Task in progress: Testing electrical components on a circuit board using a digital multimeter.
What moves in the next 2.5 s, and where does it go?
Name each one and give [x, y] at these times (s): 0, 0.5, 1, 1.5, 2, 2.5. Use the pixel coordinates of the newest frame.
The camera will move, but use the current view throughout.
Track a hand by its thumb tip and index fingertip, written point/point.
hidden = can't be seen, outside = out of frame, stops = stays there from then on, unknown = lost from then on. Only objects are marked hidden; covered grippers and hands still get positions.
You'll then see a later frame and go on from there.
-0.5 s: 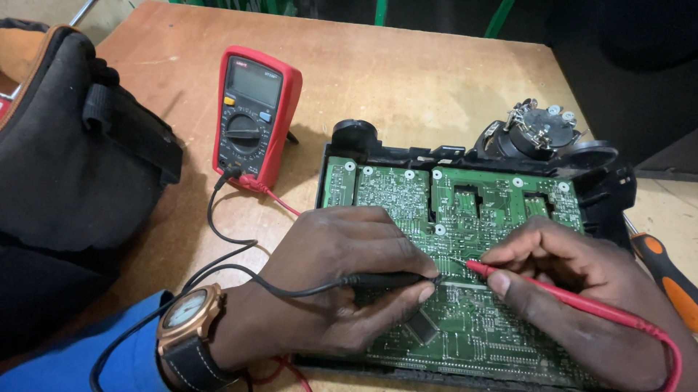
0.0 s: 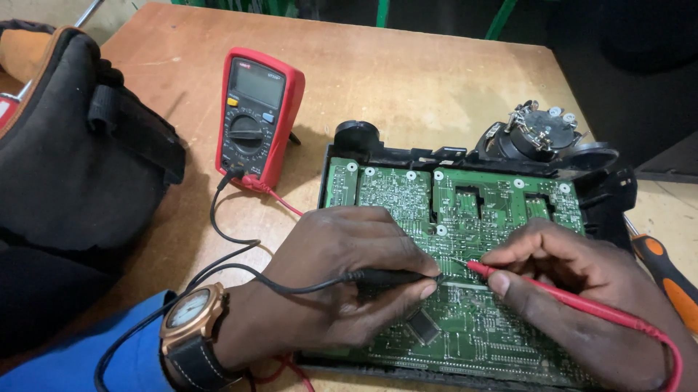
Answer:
black multimeter probe: [390, 278] [358, 243] [372, 250] [374, 250] [371, 245] [371, 251]
red multimeter probe: [551, 292] [550, 291] [538, 298] [537, 304] stops
left hand: [436, 287]/[439, 277] [407, 244]/[406, 248] [413, 259]/[416, 257] [416, 263]/[415, 258] [412, 257]/[411, 248] [411, 260]/[411, 258]
right hand: [492, 279]/[478, 269] [492, 283]/[487, 272] [488, 296]/[472, 272] [484, 300]/[471, 283] [481, 308]/[463, 288] [483, 303]/[467, 282]

